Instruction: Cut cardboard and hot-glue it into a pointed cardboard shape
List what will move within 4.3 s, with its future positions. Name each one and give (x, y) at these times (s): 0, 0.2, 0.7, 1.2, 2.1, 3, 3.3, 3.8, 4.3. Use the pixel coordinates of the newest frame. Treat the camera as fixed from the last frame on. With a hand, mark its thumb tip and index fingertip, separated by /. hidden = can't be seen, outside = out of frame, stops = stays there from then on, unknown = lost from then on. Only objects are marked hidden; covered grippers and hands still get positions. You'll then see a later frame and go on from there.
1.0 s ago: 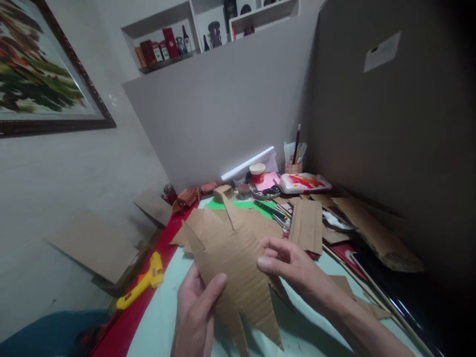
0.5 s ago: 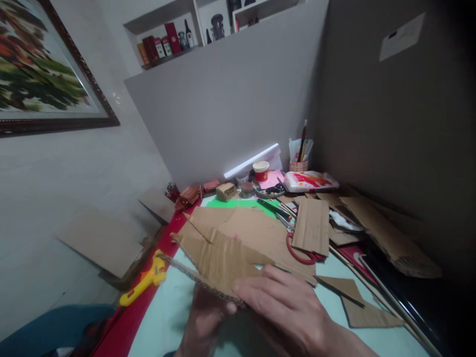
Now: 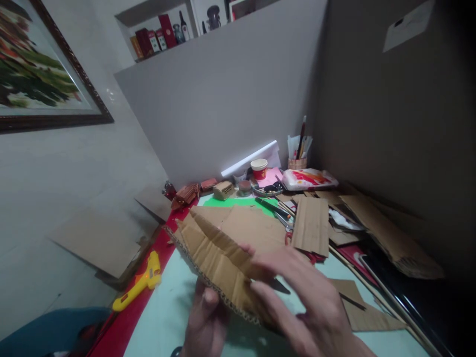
cardboard cutout with pointed flaps: (225, 273) (227, 282) (234, 288) (244, 296) (282, 331) (250, 307) (252, 306) (257, 305) (252, 322)
left hand: (210, 286)/(222, 258) (203, 281)/(220, 273) (220, 263)/(248, 256) (232, 280)/(245, 261) (264, 283)/(280, 279) (245, 265)/(243, 258) (245, 262)/(245, 272) (247, 260)/(246, 263) (245, 261)/(240, 270)
right hand: (256, 282)/(251, 268) (245, 279)/(241, 243) (246, 276)/(240, 240) (249, 276)/(247, 233) (264, 250)/(264, 225) (254, 260)/(245, 256) (256, 258)/(255, 269) (262, 259)/(260, 273) (254, 265)/(259, 284)

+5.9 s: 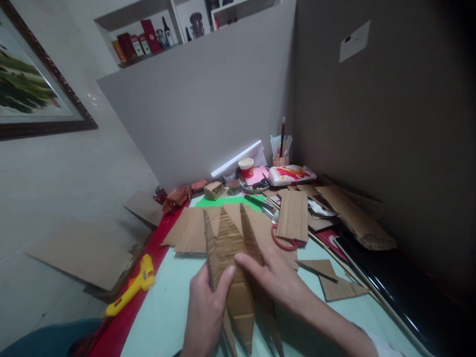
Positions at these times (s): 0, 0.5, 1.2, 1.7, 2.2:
cardboard cutout with pointed flaps: (234, 280) (235, 261) (229, 255) (227, 251) (228, 248)
left hand: (233, 261)/(231, 259) (237, 262)/(234, 255) (234, 266)/(229, 257) (226, 264)/(226, 262) (226, 269)/(226, 264)
right hand: (238, 250)/(240, 258) (243, 246)/(239, 251) (239, 251)/(235, 257) (235, 260)/(233, 275) (234, 263)/(231, 279)

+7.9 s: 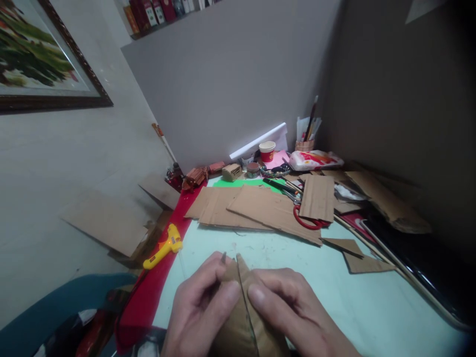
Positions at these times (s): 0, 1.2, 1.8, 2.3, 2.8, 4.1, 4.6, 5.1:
cardboard cutout with pointed flaps: (244, 322) (254, 321) (248, 322) (239, 316) (212, 310) hidden (110, 342) (207, 262)
yellow hot glue gun: (167, 247) (167, 247) (167, 247) (167, 247) (167, 247) (167, 243) (181, 243) (276, 207)
left hand: (241, 276)/(236, 304) (236, 241)/(241, 265) (233, 241)/(239, 265) (226, 244)/(232, 252) (199, 309)/(207, 261) unknown
right hand: (242, 278)/(273, 319) (242, 294)/(247, 297) (245, 280)/(234, 264) (238, 292)/(231, 274) (215, 265)/(226, 256) (149, 269)/(158, 265) (176, 263)/(184, 269) (257, 219)/(265, 230)

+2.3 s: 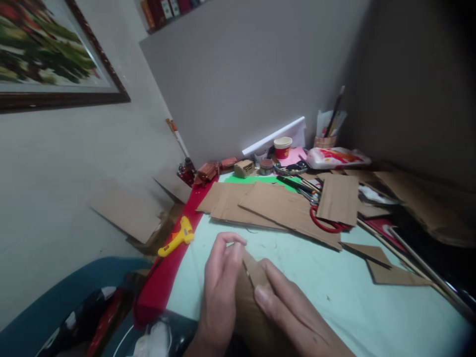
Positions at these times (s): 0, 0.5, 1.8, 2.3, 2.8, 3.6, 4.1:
cardboard cutout with pointed flaps: (251, 312) (223, 303) hidden (130, 320) (220, 256) (265, 231) (261, 237)
yellow hot glue gun: (181, 237) (181, 237) (180, 234) (195, 235) (293, 206) (293, 201) (287, 212)
left hand: (239, 240)/(244, 248) (212, 302)/(219, 255) unknown
right hand: (251, 290)/(242, 270) (228, 260)/(237, 252) (162, 257)/(170, 255) (188, 254)/(195, 260) (272, 217)/(279, 229) (269, 210)/(280, 228) (268, 220)/(273, 234)

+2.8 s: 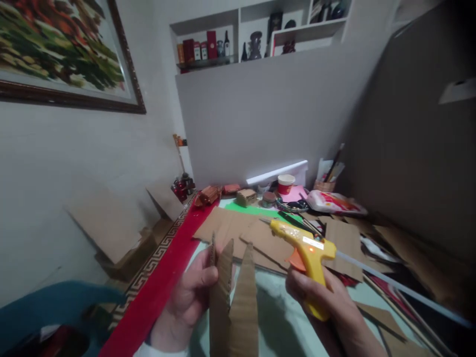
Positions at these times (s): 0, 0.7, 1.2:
cardboard cutout with pointed flaps: (235, 309) (284, 282) (279, 289)
left hand: (220, 272)/(222, 258) (266, 255)/(260, 248) (264, 259)/(254, 257)
right hand: (292, 266)/(295, 279) (289, 257)/(298, 279) (285, 267)/(287, 283)

